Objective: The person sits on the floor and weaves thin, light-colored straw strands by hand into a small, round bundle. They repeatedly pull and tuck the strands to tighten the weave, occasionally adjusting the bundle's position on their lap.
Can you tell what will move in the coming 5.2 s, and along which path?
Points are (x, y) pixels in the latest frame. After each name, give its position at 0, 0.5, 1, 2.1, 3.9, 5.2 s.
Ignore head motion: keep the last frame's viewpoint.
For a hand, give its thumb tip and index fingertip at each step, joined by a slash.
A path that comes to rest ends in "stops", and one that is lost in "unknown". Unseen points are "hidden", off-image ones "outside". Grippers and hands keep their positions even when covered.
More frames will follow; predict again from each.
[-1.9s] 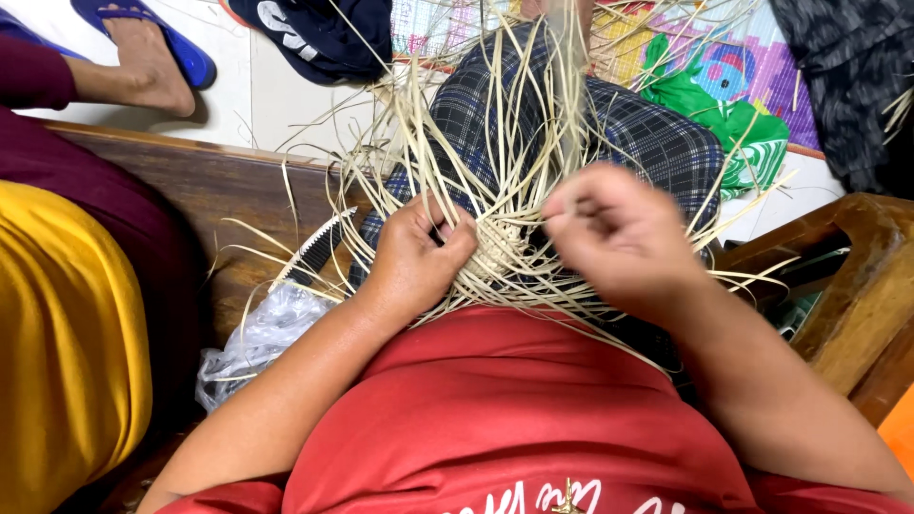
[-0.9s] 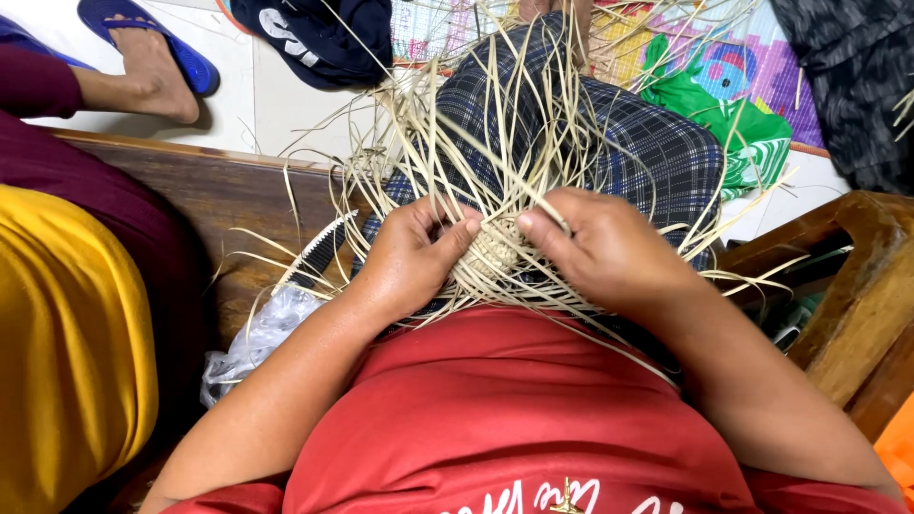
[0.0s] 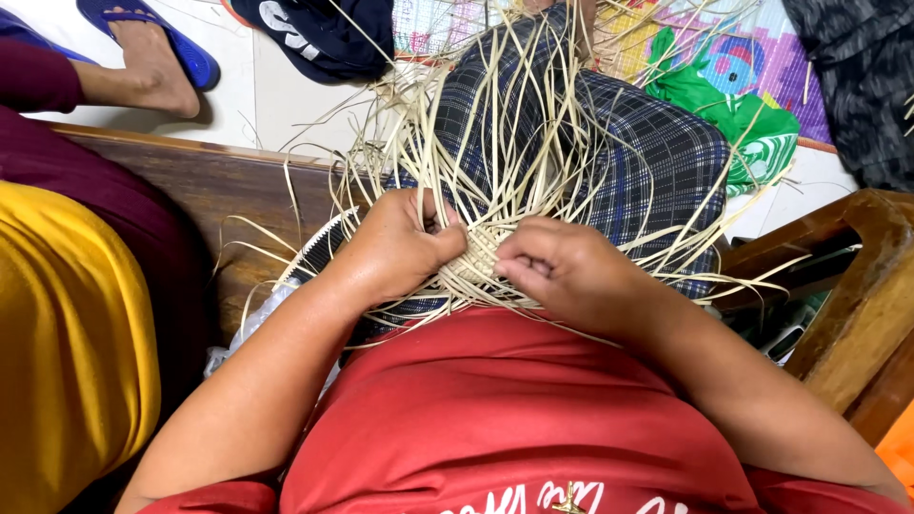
woven straw bundle: (483, 253) (482, 253) (478, 254) (493, 245) (498, 239) (491, 243)
left hand: (464, 235)/(456, 240) (463, 238)/(458, 239) (468, 236)/(465, 237) (479, 240)/(463, 247) (473, 214)/(474, 222) (480, 214)/(479, 213)
right hand: (497, 265)/(500, 269) (497, 233)/(482, 215) (488, 239)/(477, 236) (496, 197)/(477, 177) (819, 453)/(796, 446) (503, 228)/(507, 221)

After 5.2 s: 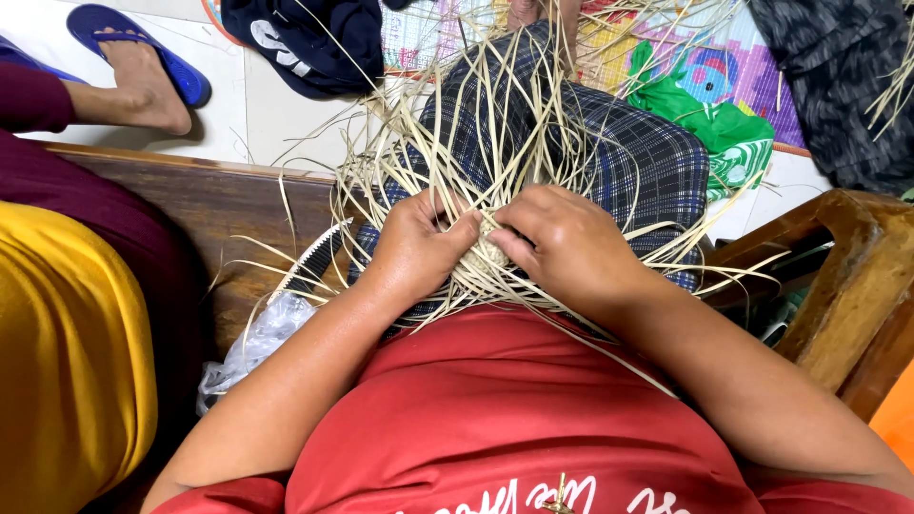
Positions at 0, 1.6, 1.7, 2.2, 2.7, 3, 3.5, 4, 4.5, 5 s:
woven straw bundle: (486, 247) (499, 231) (499, 234) (496, 250) (484, 242) stops
left hand: (474, 219)/(473, 218) (483, 197)/(486, 204) (484, 197)/(492, 202) (497, 210)/(486, 222) (466, 238)/(462, 234) (466, 239)/(464, 234) (462, 235)/(461, 232) (468, 234)/(468, 233) stops
right hand: (497, 231)/(501, 225) (839, 367)/(825, 325) (820, 402)/(803, 378) (541, 268)/(526, 239) (506, 245)/(498, 237) (514, 211)/(494, 209) (489, 244)/(495, 231) (490, 238)/(501, 231) (488, 219)/(501, 227) (481, 210)/(497, 215)

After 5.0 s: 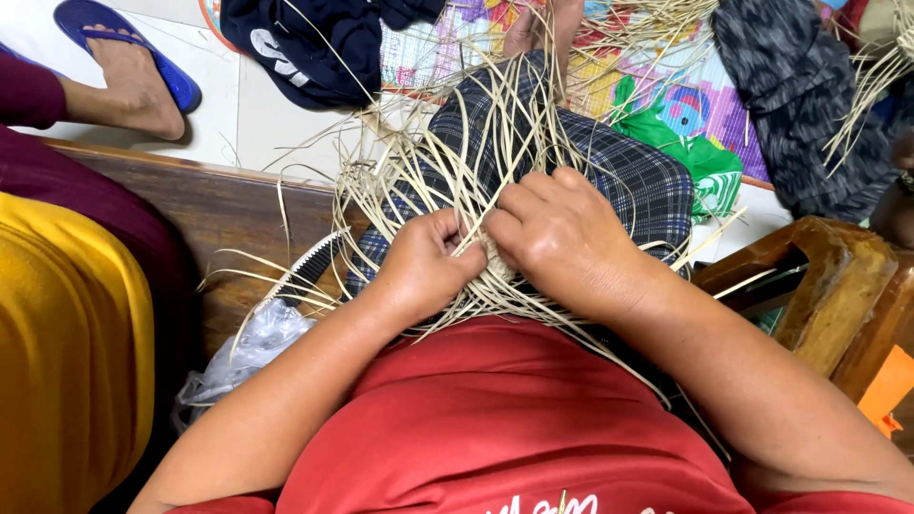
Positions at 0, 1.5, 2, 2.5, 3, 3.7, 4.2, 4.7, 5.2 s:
left hand: (479, 247)/(475, 250) (486, 236)/(449, 256) (493, 230)/(491, 246) (486, 232)/(489, 241) (466, 218)/(468, 240) (470, 239)/(469, 247) (454, 236)/(454, 242) (471, 233)/(468, 240) (455, 249)/(452, 256)
right hand: (492, 227)/(507, 232) (705, 315)/(723, 312) (570, 296)/(570, 252) (536, 281)/(522, 266) (504, 276)/(500, 254) (501, 218)/(490, 214) (496, 212)/(494, 213) (500, 238)/(494, 231) (490, 281)/(483, 267)

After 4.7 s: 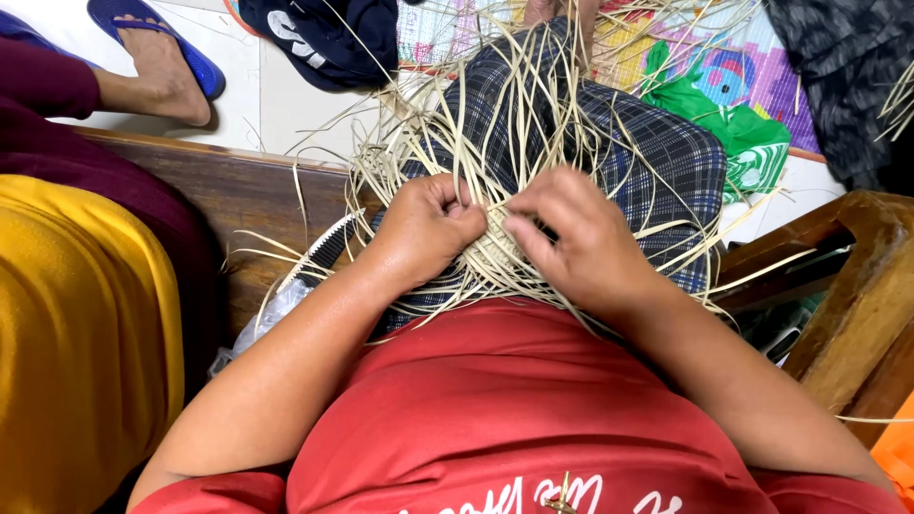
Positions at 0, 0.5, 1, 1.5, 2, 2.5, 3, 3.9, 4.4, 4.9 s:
woven straw bundle: (496, 237) (490, 244) (491, 247) (492, 253) (487, 255) (501, 252) (522, 250) stops
left hand: (485, 215)/(481, 222) (467, 232)/(464, 239) (475, 230)/(467, 240) (475, 232)/(465, 246) (477, 223)/(475, 232) (481, 232)/(482, 232) (500, 239)/(499, 243) (494, 230)/(493, 240) (488, 233)/(488, 240) (492, 229)/(482, 249)
right hand: (512, 221)/(506, 213) (501, 266)/(495, 251) (488, 207)/(477, 208) (477, 219)/(479, 219) (502, 265)/(505, 256) (524, 244)/(521, 253) (517, 207)/(502, 220) (511, 209)/(507, 216) (524, 200)/(509, 208) (514, 224)/(507, 212)

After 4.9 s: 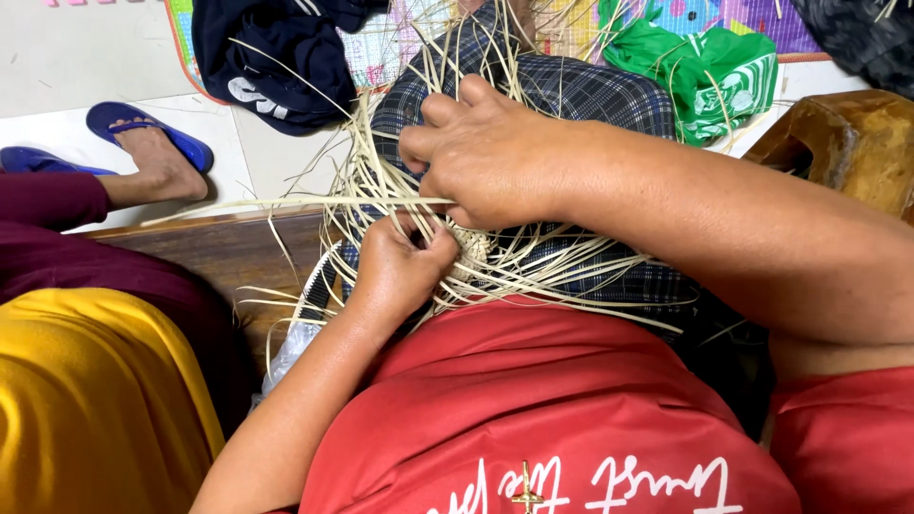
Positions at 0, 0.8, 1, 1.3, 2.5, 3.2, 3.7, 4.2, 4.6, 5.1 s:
left hand: (441, 229)/(432, 251) (450, 224)/(440, 230) (444, 221)/(436, 238) (450, 213)/(445, 228) (448, 221)/(455, 228) (444, 229)/(446, 236) (442, 225)/(442, 234) (457, 225)/(447, 238) (449, 224)/(443, 237) (451, 217)/(448, 233)
right hand: (455, 220)/(448, 209) (418, 188)/(453, 204) (505, 257)/(522, 268) (495, 272)/(509, 283) (485, 250)/(486, 242) (472, 192)/(473, 186) (481, 204)/(485, 211) (482, 242)/(480, 254) (524, 230)/(511, 233) (490, 243)/(494, 230)

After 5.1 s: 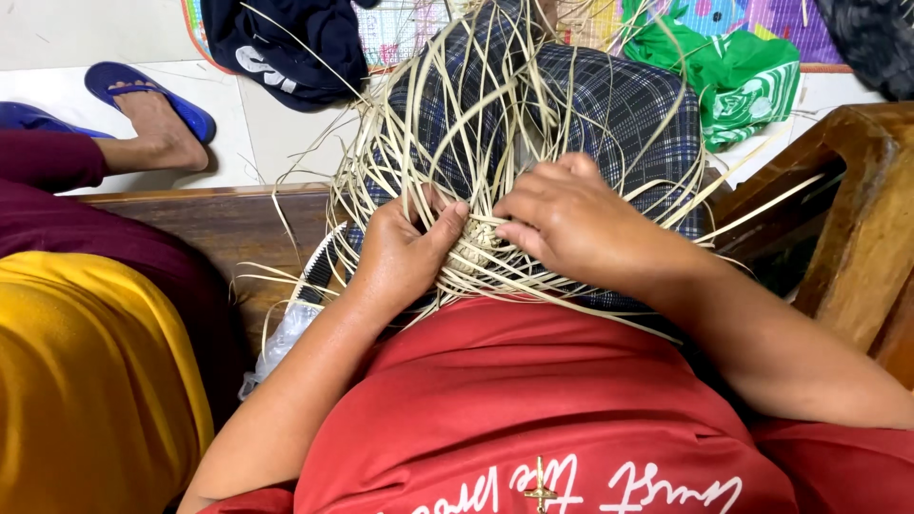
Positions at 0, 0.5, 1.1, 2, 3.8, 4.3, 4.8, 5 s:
woven straw bundle: (476, 244) (482, 247) (490, 243) (484, 139) (432, 126) (426, 136) (428, 158) (426, 145)
left hand: (459, 205)/(455, 221) (473, 209)/(470, 224) (480, 209)/(468, 229) (470, 113)/(452, 131) unknown

